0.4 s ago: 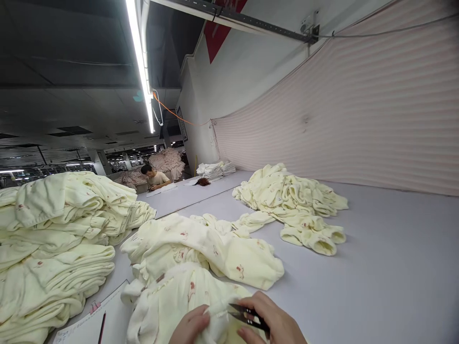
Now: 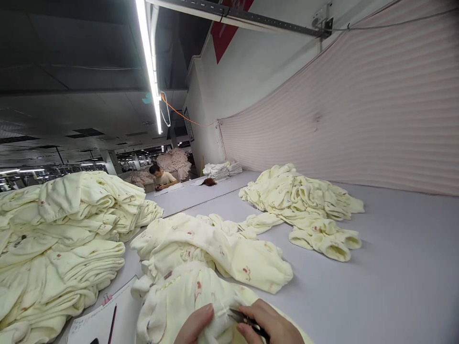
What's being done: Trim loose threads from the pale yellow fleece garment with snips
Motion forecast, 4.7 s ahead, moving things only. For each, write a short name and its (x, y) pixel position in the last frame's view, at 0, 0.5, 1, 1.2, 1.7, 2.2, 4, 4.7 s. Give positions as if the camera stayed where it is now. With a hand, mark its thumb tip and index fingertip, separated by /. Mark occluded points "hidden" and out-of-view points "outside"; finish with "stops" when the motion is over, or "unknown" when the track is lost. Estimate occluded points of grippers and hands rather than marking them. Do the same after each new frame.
black thread snips: (252, 319) (247, 318) (242, 317) (288, 324) outside outside outside outside
pale yellow fleece garment: (204, 306) (204, 310) (203, 313) (219, 330) outside (243, 337) (222, 326) (233, 340)

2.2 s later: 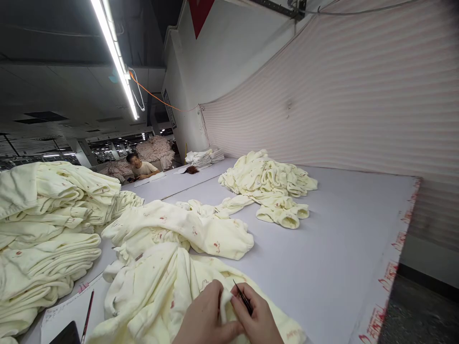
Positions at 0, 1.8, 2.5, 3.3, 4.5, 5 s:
black thread snips: (244, 299) (208, 295) (240, 293) (223, 307) hidden (218, 309)
pale yellow fleece garment: (197, 291) (181, 287) (190, 295) (183, 292) stops
left hand: (233, 319)/(224, 308) (182, 291)/(188, 295) (219, 326)/(221, 329) (204, 312)/(206, 313) (197, 309)/(198, 307) (182, 317)/(185, 305)
right hand: (231, 293)/(231, 302) (206, 298)/(202, 297) (243, 297)/(245, 315) (210, 311)/(214, 305) unknown

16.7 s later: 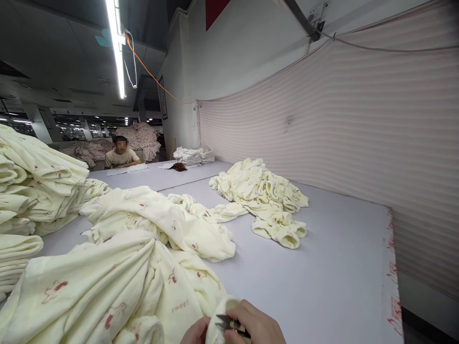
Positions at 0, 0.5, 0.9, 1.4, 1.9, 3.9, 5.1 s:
black thread snips: hidden hidden (241, 308) (264, 316) hidden outside outside
pale yellow fleece garment: hidden hidden (173, 299) (176, 328) outside outside outside

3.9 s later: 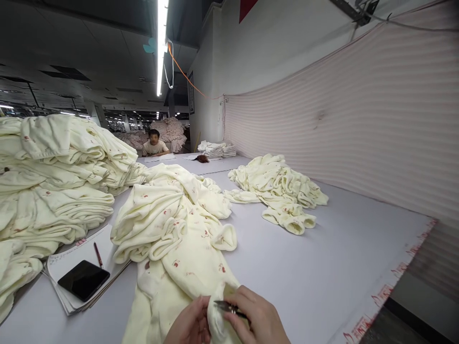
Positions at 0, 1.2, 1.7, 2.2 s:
black thread snips: (229, 308) (245, 306) (249, 319) (244, 289)
pale yellow fleece garment: (188, 277) (190, 285) (197, 283) (196, 280)
left hand: (210, 298)/(224, 304) (223, 336)/(216, 325) unknown
right hand: (228, 310)/(223, 306) (236, 307)/(239, 317) (248, 324)/(237, 314) (253, 299)/(244, 294)

